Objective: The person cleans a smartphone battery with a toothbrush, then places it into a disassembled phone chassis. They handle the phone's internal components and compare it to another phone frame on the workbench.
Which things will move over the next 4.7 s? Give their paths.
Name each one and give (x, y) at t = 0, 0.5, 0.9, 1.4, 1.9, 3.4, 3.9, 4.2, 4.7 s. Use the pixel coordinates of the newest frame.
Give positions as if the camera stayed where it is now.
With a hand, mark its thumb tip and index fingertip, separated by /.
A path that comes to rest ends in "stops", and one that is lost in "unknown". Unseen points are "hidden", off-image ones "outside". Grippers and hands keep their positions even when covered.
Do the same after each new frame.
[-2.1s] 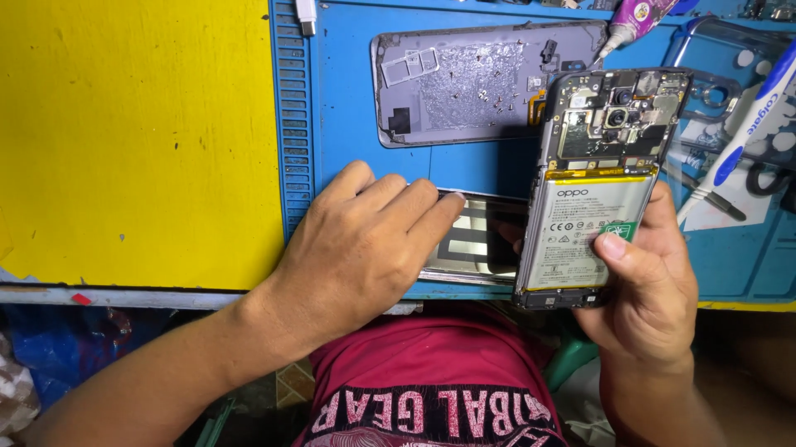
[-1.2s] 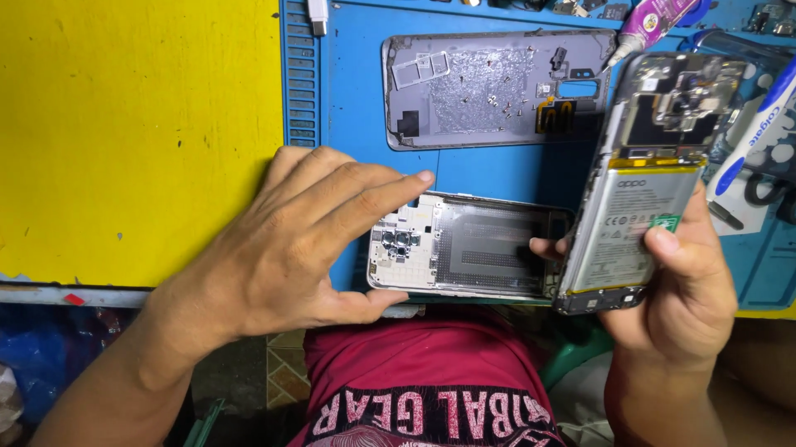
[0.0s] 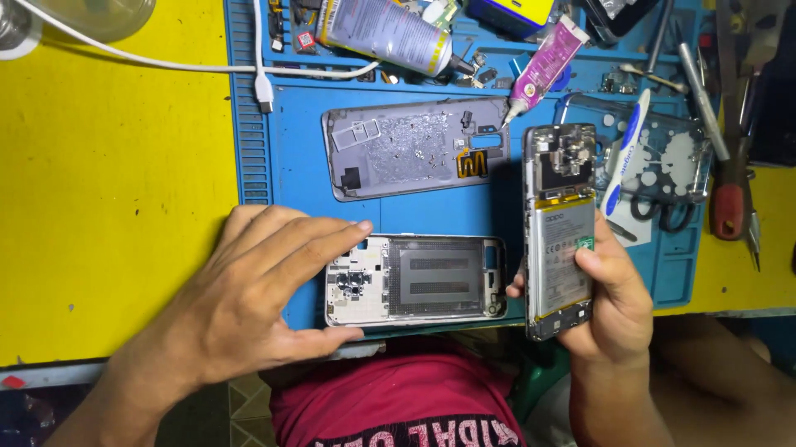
Oppo phone body with screen and exposed battery: (561, 230) (575, 221) (587, 276) (572, 272) (562, 230) (596, 225) (597, 234) (607, 240) (611, 238)
silver-white phone mid-frame chassis: (415, 281) (400, 271) (401, 271) (406, 276) (415, 276) stops
left hand: (359, 335)/(363, 231) (362, 328)/(352, 216) (358, 337)/(350, 207) (354, 339)/(355, 216) (357, 332)/(359, 233) (277, 236)/(288, 212) (278, 232)/(286, 224) (277, 228)/(286, 227) (273, 223)/(283, 215)
right hand: (579, 254)/(557, 205) (591, 258)/(572, 219) (604, 236)/(597, 255) (589, 241)/(583, 259) (574, 264)/(552, 224) (613, 251)/(608, 193) (622, 250)/(592, 201) (629, 256)/(594, 207) (632, 256)/(601, 213)

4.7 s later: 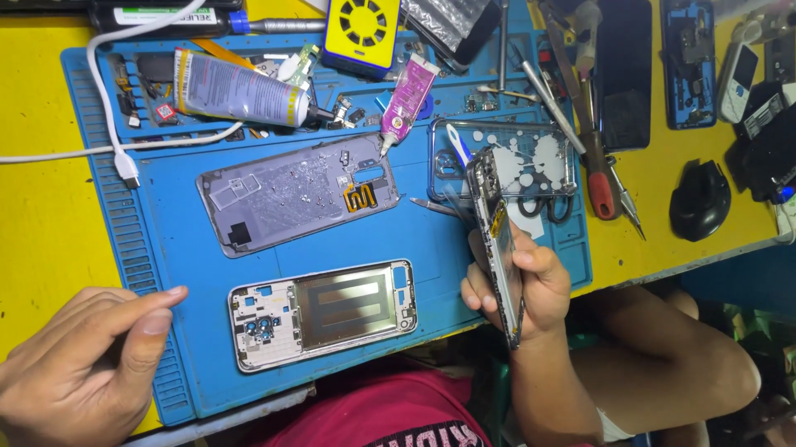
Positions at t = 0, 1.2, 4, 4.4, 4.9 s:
Oppo phone body with screen and exposed battery: (496, 245) (503, 239) (493, 243) (513, 226) (506, 245)
left hand: (158, 299)/(171, 288) (310, 298)/(309, 281) (268, 388)/(245, 295) (270, 397)/(239, 288) (272, 407)/(254, 278)
right hand: (516, 258)/(485, 223) (522, 258)/(493, 223) (525, 254)/(488, 234) (554, 237)/(483, 214) (538, 292)/(468, 225)

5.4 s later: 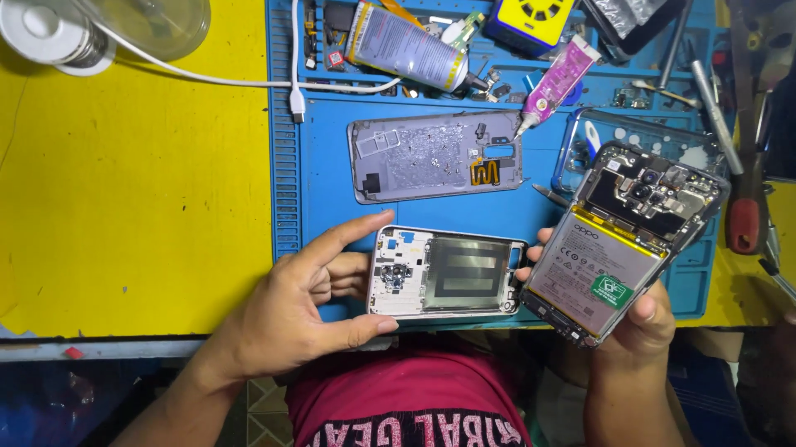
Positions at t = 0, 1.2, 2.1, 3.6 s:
Oppo phone body with screen and exposed battery: (624, 242) (597, 256) (489, 290) (447, 293)
silver-white phone mid-frame chassis: (448, 274) (458, 281) (417, 292) (444, 295)
left hand: (388, 335)/(389, 218) (395, 277)/(429, 233) (390, 286)/(430, 248) (407, 282)/(425, 261)
right hand: (644, 307)/(578, 218) (584, 341)/(600, 242) (491, 335)/(492, 293) (468, 326)/(449, 295)

